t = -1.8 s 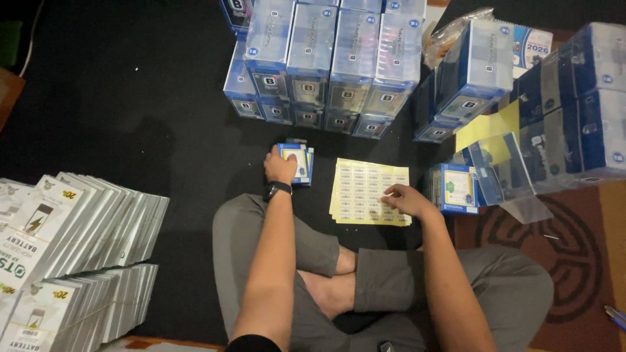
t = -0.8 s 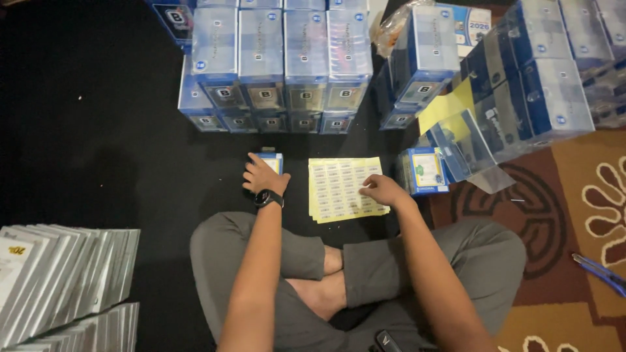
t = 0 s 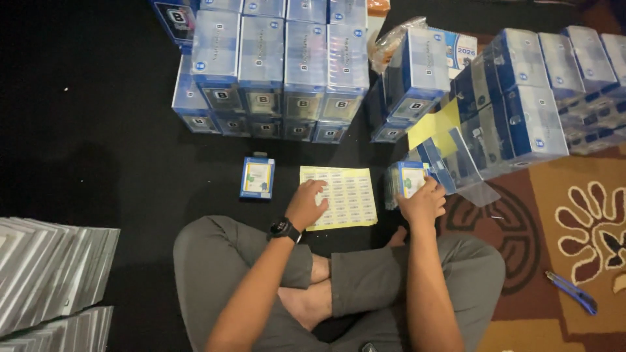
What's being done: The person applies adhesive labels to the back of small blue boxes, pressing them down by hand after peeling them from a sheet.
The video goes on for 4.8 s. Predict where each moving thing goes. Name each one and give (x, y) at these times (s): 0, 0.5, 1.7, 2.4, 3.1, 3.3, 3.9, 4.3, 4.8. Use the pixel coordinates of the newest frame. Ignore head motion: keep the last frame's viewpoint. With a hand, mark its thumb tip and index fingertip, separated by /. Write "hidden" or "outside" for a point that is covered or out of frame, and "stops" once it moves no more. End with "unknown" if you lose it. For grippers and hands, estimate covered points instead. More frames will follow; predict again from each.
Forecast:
small blue battery box: (412, 181) (335, 187) (300, 181) stops
left hand: (326, 200)/(327, 185) (329, 192)/(325, 180) (284, 178)/(285, 167) (286, 177)/(288, 166) stops
right hand: (397, 194)/(427, 181) (321, 211)/(346, 186) (335, 179)/(337, 176) (335, 179)/(336, 176) (334, 179)/(335, 174) (334, 178)/(336, 174) (336, 177)/(336, 174) (336, 178)/(337, 173) (339, 173)/(339, 172)

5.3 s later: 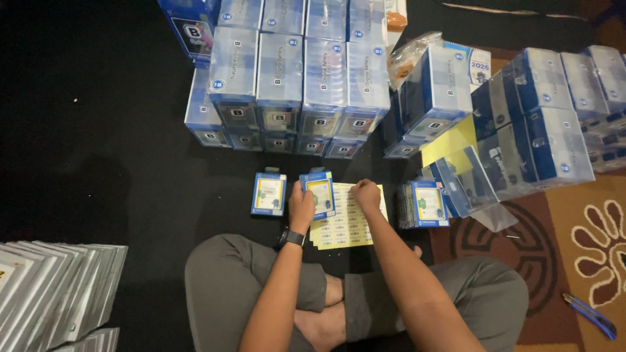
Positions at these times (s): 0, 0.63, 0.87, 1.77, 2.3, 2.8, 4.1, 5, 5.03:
small blue battery box: (318, 195) (320, 195) (320, 196) (315, 196) (317, 194) (331, 195) stops
small white adhesive label: hidden hidden hidden hidden (354, 188) (341, 194) (341, 193) (335, 193) (335, 193)
left hand: (313, 196)/(311, 181) (313, 197)/(313, 184) (314, 197)/(313, 184) (309, 194)/(308, 182) (311, 196)/(311, 180) (323, 198)/(325, 179) (329, 198)/(331, 177) stops
right hand: (358, 187)/(357, 187) (359, 189)/(358, 187) (359, 189)/(357, 187) (359, 189)/(358, 188) (351, 189)/(352, 182) (341, 194)/(346, 186) stops

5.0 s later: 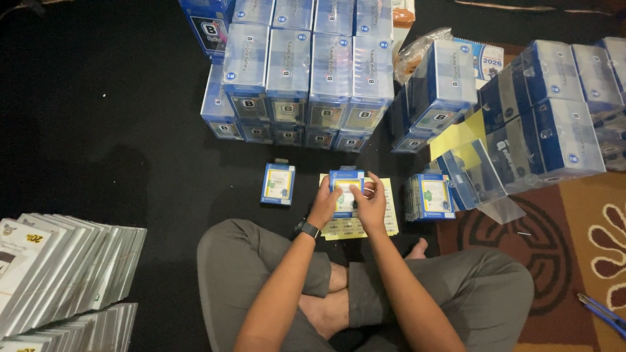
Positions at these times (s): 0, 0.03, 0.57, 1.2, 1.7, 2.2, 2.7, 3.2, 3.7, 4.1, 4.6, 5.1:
small blue battery box: (346, 193) (346, 192) (341, 196) (274, 178) stops
small blue battery box: (434, 196) (434, 196) (434, 196) (434, 196) (434, 196) (434, 196) (421, 187) (420, 188) (413, 181) (405, 184) (395, 185) (390, 185)
left hand: (341, 191)/(342, 174) (343, 191)/(341, 175) (346, 199)/(329, 174) (290, 179)/(252, 160) (293, 181)/(255, 161) (287, 185)/(257, 158) (289, 183)/(259, 157) (290, 179)/(259, 156) (286, 179)/(260, 157) (287, 178)/(260, 157) (286, 182)/(257, 156) (284, 182)/(258, 156)
right hand: (352, 187)/(371, 174) (352, 186)/(368, 175) (350, 193)/(357, 187) (356, 197)/(354, 190) (437, 186)/(441, 179) (414, 184)/(417, 179) (399, 194)/(418, 174) (405, 197)/(428, 173) (393, 193)/(418, 169) (385, 196)/(408, 172) (380, 194)/(403, 174) (378, 197)/(402, 176)

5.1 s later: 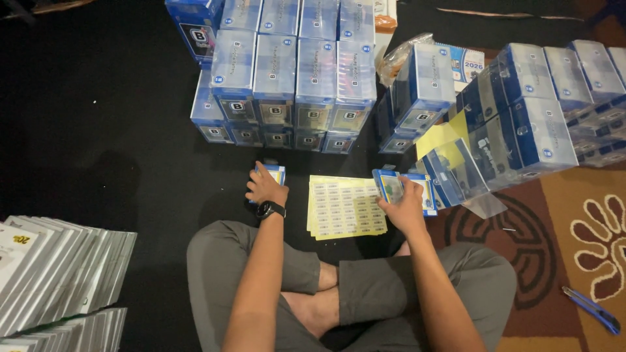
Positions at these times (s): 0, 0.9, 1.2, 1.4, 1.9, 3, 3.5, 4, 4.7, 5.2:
small blue battery box: (390, 189) (357, 199) (328, 206) (308, 207) (315, 186) (319, 181) stops
yellow label sheet: (347, 206) (347, 206) (347, 206) (347, 206) (347, 206) (347, 206) (347, 206) (347, 206) (359, 205) (361, 207)
left hand: (282, 189)/(256, 163) (349, 199)/(346, 194) (325, 211)/(319, 204) (310, 212)/(299, 197) (314, 189)/(307, 185) (320, 189)/(313, 182) stops
right hand: (377, 201)/(399, 180) (346, 214)/(366, 188) (337, 220)/(349, 194) (359, 201)/(362, 193) (351, 190)/(352, 188) stops

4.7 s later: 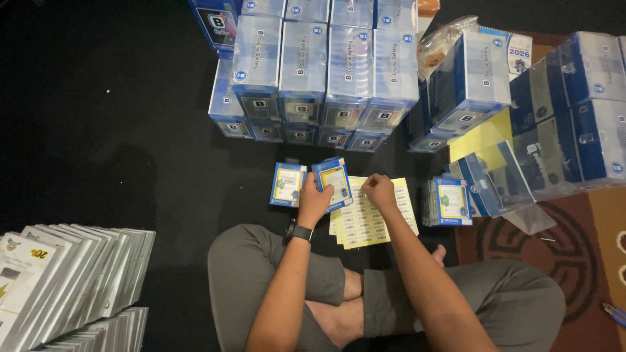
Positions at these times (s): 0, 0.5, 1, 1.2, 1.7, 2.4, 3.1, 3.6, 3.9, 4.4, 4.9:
small blue battery box: (333, 184) (333, 185) (334, 184) (334, 184) (334, 185) (332, 184) (358, 199) (360, 198) stops
small white adhesive label: hidden hidden hidden hidden hidden (373, 177) (374, 203) (364, 195) stops
left hand: (334, 189)/(326, 183) (334, 189)/(326, 183) (334, 189)/(327, 183) (334, 189)/(327, 183) (335, 190)/(328, 183) (332, 188)/(325, 182) (351, 200)/(355, 186) (351, 201)/(357, 185) (357, 205)/(361, 186) (362, 199)/(363, 189) (359, 199)/(361, 187)
right hand: (367, 185)/(366, 183) (366, 186)/(364, 185) (366, 185)/(367, 182) (365, 187)/(365, 184) (364, 186)/(364, 184) (377, 178)/(376, 175) (381, 204)/(380, 197) (369, 199)/(379, 191) (367, 198)/(382, 194) (367, 198)/(382, 195) (377, 190)/(395, 178)

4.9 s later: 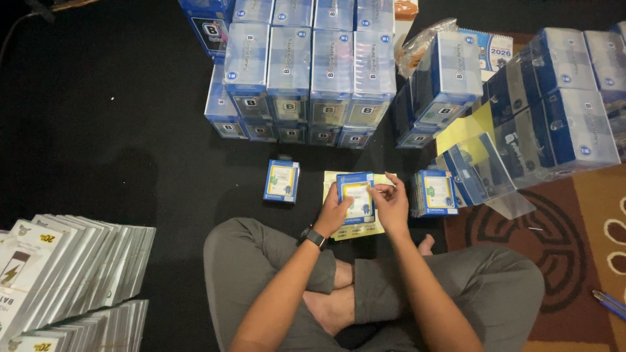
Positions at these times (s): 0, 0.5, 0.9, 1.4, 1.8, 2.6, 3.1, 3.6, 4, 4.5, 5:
small blue battery box: (356, 198) (354, 200) (344, 188) (323, 182) (276, 181) (280, 179) (282, 181) stops
small blue battery box: (437, 192) (437, 192) (437, 192) (437, 192) (437, 192) (437, 192) (437, 192) (446, 200) (408, 193) (310, 192) (308, 187)
small white adhesive label: (357, 195) (354, 197) (344, 185) hidden hidden hidden hidden hidden hidden hidden hidden
left hand: (351, 198)/(353, 187) (348, 193)/(351, 183) (337, 194)/(326, 170) (342, 201)/(304, 166) (297, 189)/(257, 172) (292, 190)/(262, 166) (305, 180)/(282, 161) (344, 207)/(343, 207) (350, 201)/(348, 200) (307, 184)/(295, 174) (310, 184)/(299, 173)
right hand: (368, 189)/(386, 177) (359, 191)/(359, 186) (360, 202)/(360, 183) (340, 213)/(340, 189) (338, 214)/(333, 203) (331, 234)/(328, 230) (399, 200)/(399, 194) (423, 207)/(457, 189) (388, 205)/(419, 182) (342, 208)/(349, 192) (339, 200)/(343, 188)

